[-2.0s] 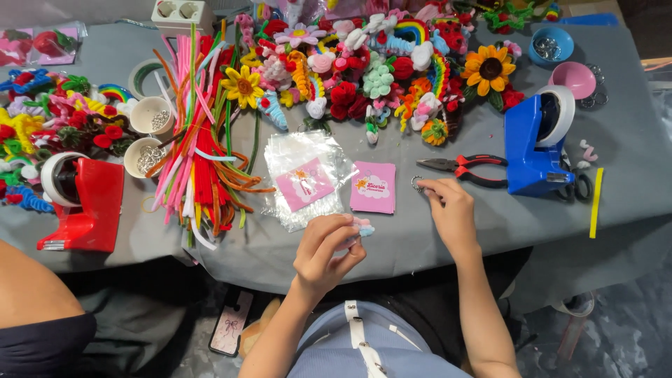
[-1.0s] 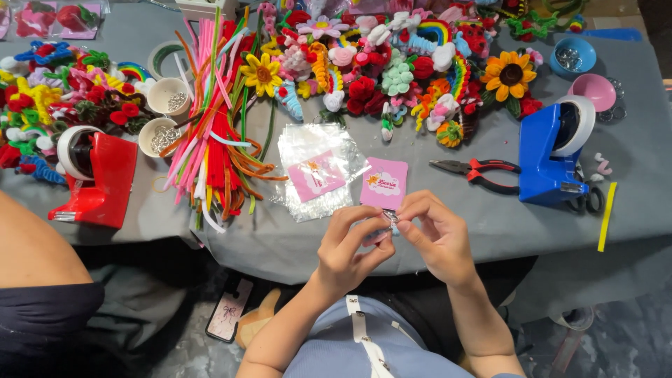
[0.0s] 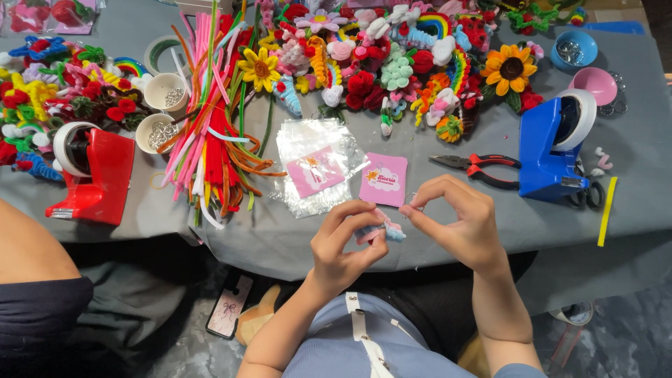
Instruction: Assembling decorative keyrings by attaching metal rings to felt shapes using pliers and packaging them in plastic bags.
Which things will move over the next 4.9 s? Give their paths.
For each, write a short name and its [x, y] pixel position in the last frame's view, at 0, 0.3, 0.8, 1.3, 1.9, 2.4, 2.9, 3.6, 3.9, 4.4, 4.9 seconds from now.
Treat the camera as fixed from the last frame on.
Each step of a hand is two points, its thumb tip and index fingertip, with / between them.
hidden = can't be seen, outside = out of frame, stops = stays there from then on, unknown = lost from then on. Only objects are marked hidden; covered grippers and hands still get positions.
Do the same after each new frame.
pink and blue fuzzy charm: [386, 229] [386, 230] [381, 231] [375, 234] [375, 236] [376, 238] [374, 239] [373, 239] [375, 238] [374, 241] [374, 244]
metal key ring with chain: [410, 202] [409, 200] [395, 225] [397, 223] [400, 220] stops
right hand: [407, 203]/[411, 202] [410, 203]/[406, 192] [404, 231]/[399, 222] [399, 231]/[398, 223] [401, 231]/[401, 225] [400, 230]/[403, 227] [398, 231]/[431, 228] [396, 226]/[429, 213] [396, 226]/[429, 223] [392, 226]/[430, 224] [394, 225]/[421, 214]

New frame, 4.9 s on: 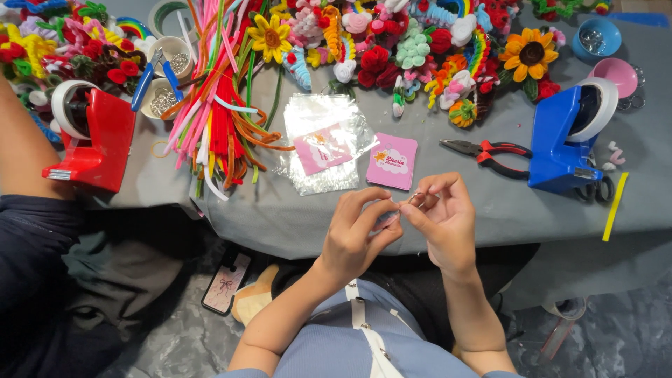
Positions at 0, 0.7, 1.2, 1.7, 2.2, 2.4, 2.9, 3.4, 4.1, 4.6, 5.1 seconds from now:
pink and blue fuzzy charm: [384, 220] [382, 216] [380, 215] [391, 212] [394, 210] [394, 209] [396, 205] [395, 206] stops
metal key ring with chain: [415, 197] [391, 219] [386, 219] [396, 220] hidden hidden hidden hidden hidden hidden hidden
red and black needle-nose pliers: [483, 151] [483, 151] [486, 159] [490, 201] [455, 225] [443, 230] [434, 232] [436, 231] [438, 236] [439, 232] [445, 233]
left hand: [393, 210]/[394, 206] [379, 212]/[384, 209] [374, 211]/[378, 209] [384, 214]/[385, 210] [390, 224]/[388, 220] [390, 224]/[392, 221] [388, 223]/[389, 220] [389, 224]/[385, 219] [384, 222]/[375, 222] [386, 220]/[375, 216] [389, 220]/[380, 217]
right hand: [404, 204]/[433, 194] [469, 177]/[471, 164] [490, 171]/[496, 176] [506, 223]/[484, 224] [467, 247]/[457, 249] [454, 253]/[443, 250] [444, 253]/[437, 249] [444, 251]/[440, 247] [446, 256]/[446, 249] [430, 260]/[446, 218] [429, 252]/[453, 224]

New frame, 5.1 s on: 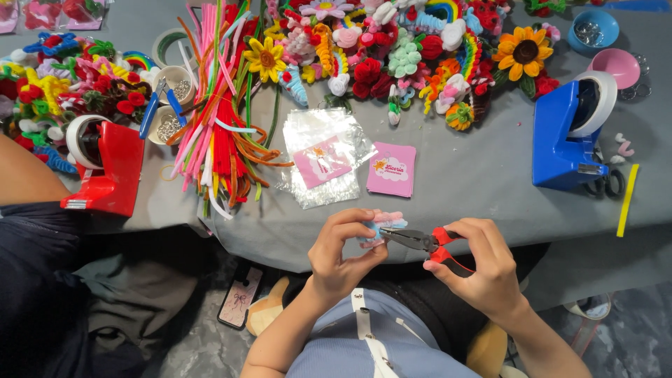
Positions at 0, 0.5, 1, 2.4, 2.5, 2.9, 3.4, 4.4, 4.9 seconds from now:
pink and blue fuzzy charm: [382, 224] [381, 224] [371, 218] [376, 214] [376, 214] [374, 212] stops
red and black needle-nose pliers: [437, 245] [437, 242] [448, 246] [447, 250] [447, 250] [445, 250] [444, 253] [458, 261] [504, 254]
left hand: [381, 235]/[370, 233] [376, 234]/[369, 233] [370, 229]/[366, 226] [376, 235]/[370, 232] [376, 233]/[370, 231] [371, 229]/[367, 228] [369, 229]/[366, 229] [370, 231]/[360, 233] [364, 224]/[355, 223]
right hand: [426, 263]/[448, 233] [435, 246]/[461, 247] [442, 250]/[432, 233] [437, 269]/[436, 232] [439, 268]/[437, 233] [436, 266]/[465, 259] [437, 267]/[471, 236] [450, 279]/[494, 242] [509, 238]/[479, 227]

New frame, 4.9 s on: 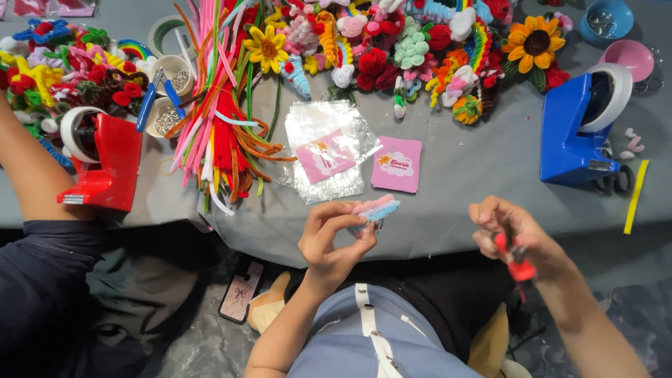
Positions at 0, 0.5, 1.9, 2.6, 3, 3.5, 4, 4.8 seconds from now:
pink and blue fuzzy charm: [375, 210] [381, 209] [384, 218] [394, 229] [393, 229] [394, 230] [393, 228] [380, 235]
metal key ring with chain: [378, 225] [383, 222] hidden hidden hidden hidden hidden [393, 244]
red and black needle-nose pliers: [512, 252] [503, 227] [447, 254] [446, 262] [448, 262] [448, 266] [448, 263] [448, 244]
left hand: [369, 221]/[360, 220] [376, 219]/[367, 216] [384, 236]/[375, 232] [377, 238]/[378, 237] [376, 237]/[377, 237] [382, 242]/[379, 240] [378, 237]/[377, 237] [388, 232]/[379, 222]
right hand: [519, 236]/[486, 225] [512, 259]/[474, 239] [458, 274]/[458, 263] [451, 301]/[461, 268] [471, 277]/[465, 270] [469, 286]/[468, 273] [460, 305]/[462, 271] [468, 270]/[448, 224]

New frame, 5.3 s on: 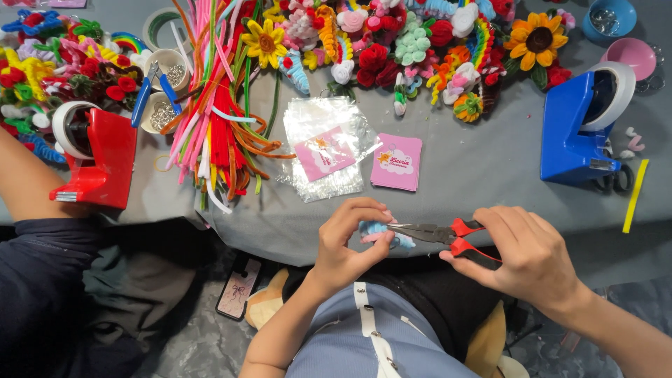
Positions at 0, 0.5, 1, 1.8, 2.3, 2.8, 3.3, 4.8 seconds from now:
pink and blue fuzzy charm: [382, 233] [383, 236] [366, 224] [378, 217] [382, 215] [385, 215] [386, 214] [383, 207]
metal key ring with chain: [394, 240] [399, 247] [383, 228] hidden hidden hidden hidden [390, 219]
right hand: [443, 252]/[480, 221] [447, 248]/[488, 215] [466, 243]/[471, 227] [456, 262]/[481, 254] [462, 253]/[482, 249] [464, 255]/[482, 249] [466, 260]/[474, 252] [477, 259]/[502, 219]

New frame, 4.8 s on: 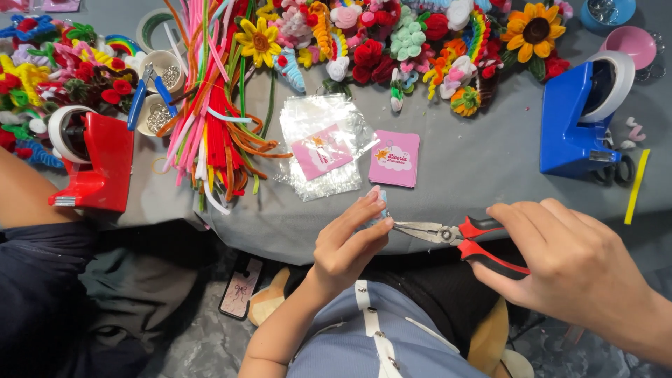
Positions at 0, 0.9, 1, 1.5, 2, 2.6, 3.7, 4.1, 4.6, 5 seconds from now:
pink and blue fuzzy charm: [379, 204] [371, 235] [374, 236] [380, 236] [383, 238] [376, 236] hidden hidden [387, 207] [390, 200]
red and black needle-nose pliers: [461, 236] [457, 242] [456, 241] [455, 236] [453, 241] [455, 249] [454, 242] [450, 239] [452, 234] [454, 230]
left hand: [385, 229]/[389, 221] [387, 232]/[380, 231] [388, 232]/[380, 231] [388, 231]/[383, 230] [384, 229]/[380, 229] [385, 236]/[387, 231] [388, 225]/[390, 227] [379, 213]/[389, 214] [385, 211]/[392, 200] [383, 208]/[391, 214]
right hand: [474, 253]/[499, 212] [468, 256]/[501, 224] [469, 256]/[501, 224] [467, 258]/[500, 222] [461, 262]/[492, 214] [471, 268]/[491, 227] [476, 259]/[496, 231] [469, 254]/[492, 225] [471, 247]/[496, 227] [474, 248]/[494, 219]

